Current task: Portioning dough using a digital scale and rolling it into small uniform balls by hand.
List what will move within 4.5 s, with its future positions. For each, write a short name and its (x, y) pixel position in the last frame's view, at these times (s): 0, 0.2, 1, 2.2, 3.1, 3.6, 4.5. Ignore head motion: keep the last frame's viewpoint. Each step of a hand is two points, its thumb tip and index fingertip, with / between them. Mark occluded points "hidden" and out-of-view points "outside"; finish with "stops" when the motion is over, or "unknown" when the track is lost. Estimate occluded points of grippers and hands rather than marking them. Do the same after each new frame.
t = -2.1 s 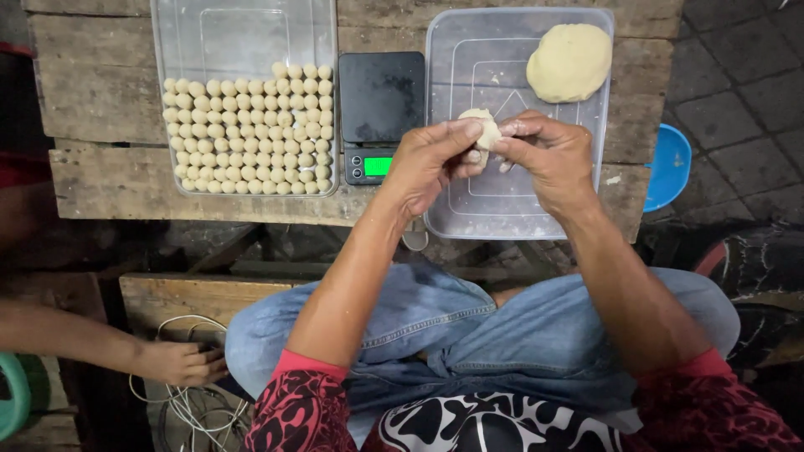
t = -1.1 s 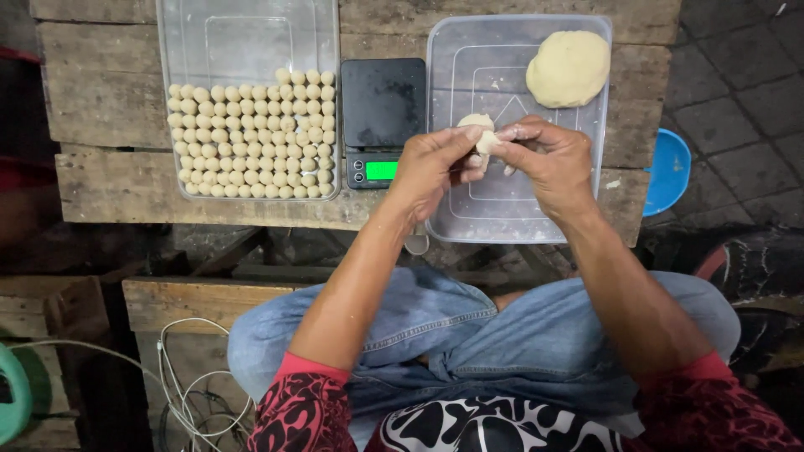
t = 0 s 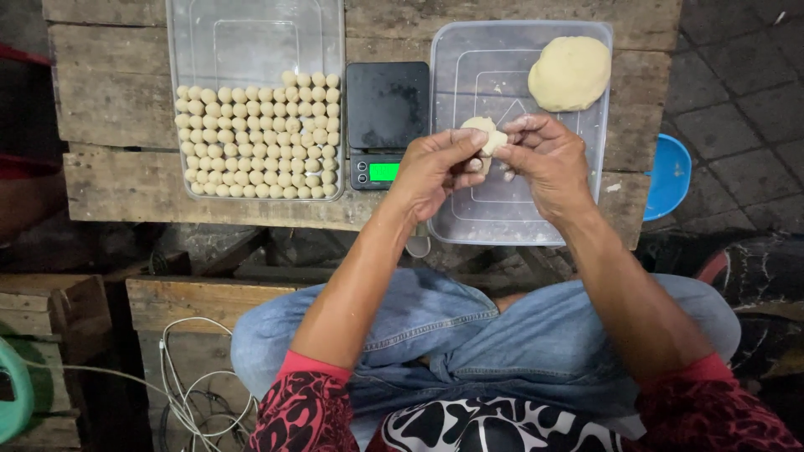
small dough ball: (495, 142) (494, 146) hidden hidden (500, 214) hidden hidden
left hand: (477, 137)/(480, 137) (486, 128)/(489, 124) (524, 181)/(538, 181) (534, 195)/(559, 199) (487, 164)/(507, 151) (434, 149)/(484, 116) (443, 143)/(474, 112)
right hand: (495, 146)/(507, 133) (489, 150)/(508, 141) (521, 189)/(535, 115) (539, 211)/(565, 143) (489, 213)/(503, 146) (441, 249)/(434, 172) (433, 268)/(431, 198)

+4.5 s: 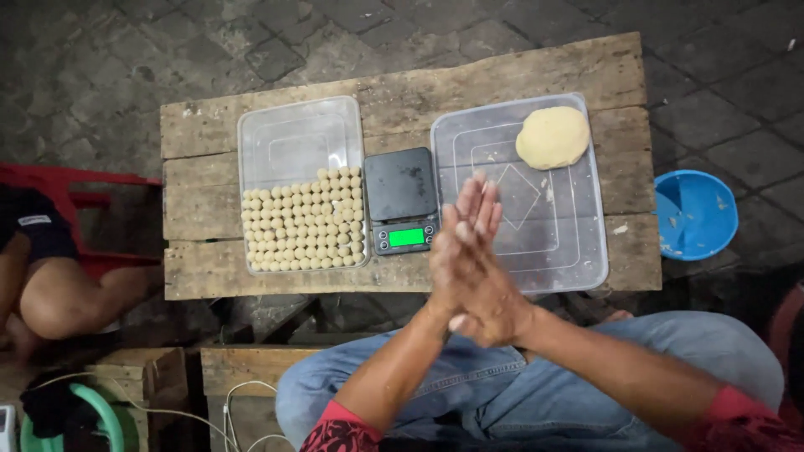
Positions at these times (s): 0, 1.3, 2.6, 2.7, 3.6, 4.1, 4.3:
left hand: (451, 208)/(477, 181) (459, 211)/(492, 197) (471, 215)/(491, 210) (451, 200)/(481, 176) (465, 242)/(484, 228) (517, 276)/(518, 247) (440, 196)/(473, 167)
right hand: (452, 315)/(440, 253) (466, 282)/(454, 224) (461, 285)/(456, 223) (444, 314)/(420, 262) (453, 280)/(431, 226) (479, 240)/(479, 182) (449, 311)/(445, 250)

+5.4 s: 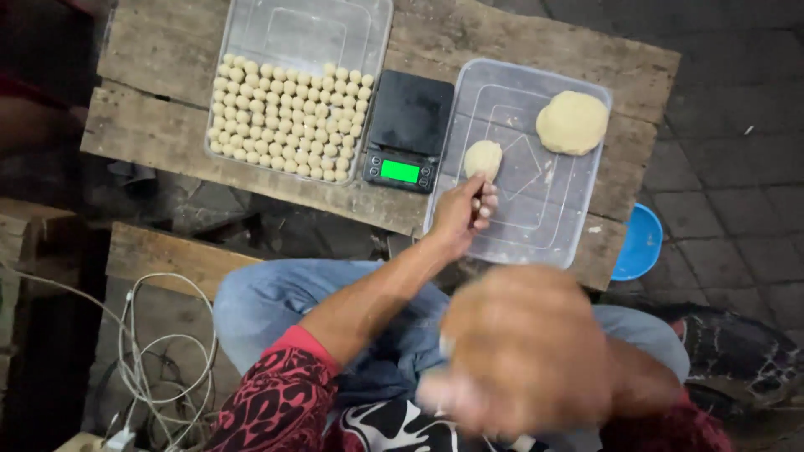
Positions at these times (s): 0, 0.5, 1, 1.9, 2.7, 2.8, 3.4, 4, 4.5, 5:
small dough ball: hidden hidden (473, 148) hidden hidden (316, 94) stops
medium dough lump: (482, 161) (482, 161) (482, 161) (482, 161) (482, 161) (482, 161) (492, 181) (490, 179) (491, 182) (493, 186)
small irregular dough piece: hidden hidden hidden hidden hidden hidden hidden hidden (508, 216) (525, 224)
left hand: (481, 177)/(490, 193) (489, 166)/(494, 182) (486, 147)/(488, 135) (299, 91)/(312, 62) (341, 123)/(348, 91) (400, 173)/(406, 161) (478, 249)/(485, 241) (496, 210)/(511, 192) (482, 219)/(505, 192) (485, 228)/(503, 193)
right hand: (445, 362)/(457, 358) outside outside (548, 179)/(551, 208) (514, 192)/(521, 176) (493, 203)/(517, 182) (500, 211)/(513, 201) (508, 206)/(520, 199) (502, 223)/(516, 211) (526, 229)/(530, 213)

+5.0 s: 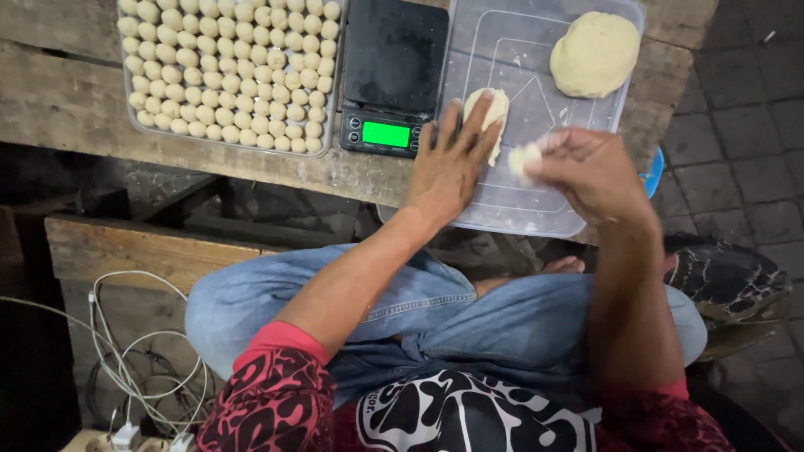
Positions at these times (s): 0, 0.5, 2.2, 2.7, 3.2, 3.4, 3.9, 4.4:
medium dough lump: (486, 116) (493, 113) (464, 84) (469, 64) (474, 45) (474, 62) (475, 110) (460, 56)
small irregular dough piece: (524, 161) (492, 132) (400, 70) stops
left hand: (475, 166)/(497, 124) (513, 146)/(498, 117) (472, 218)/(471, 224) (466, 220)/(466, 221) (480, 209)/(483, 202) (467, 202)/(464, 206) (464, 198)/(462, 190) (459, 188)/(457, 187)
right hand: (530, 169)/(533, 148) (560, 128)/(520, 117) (439, 78)/(472, 32) unknown

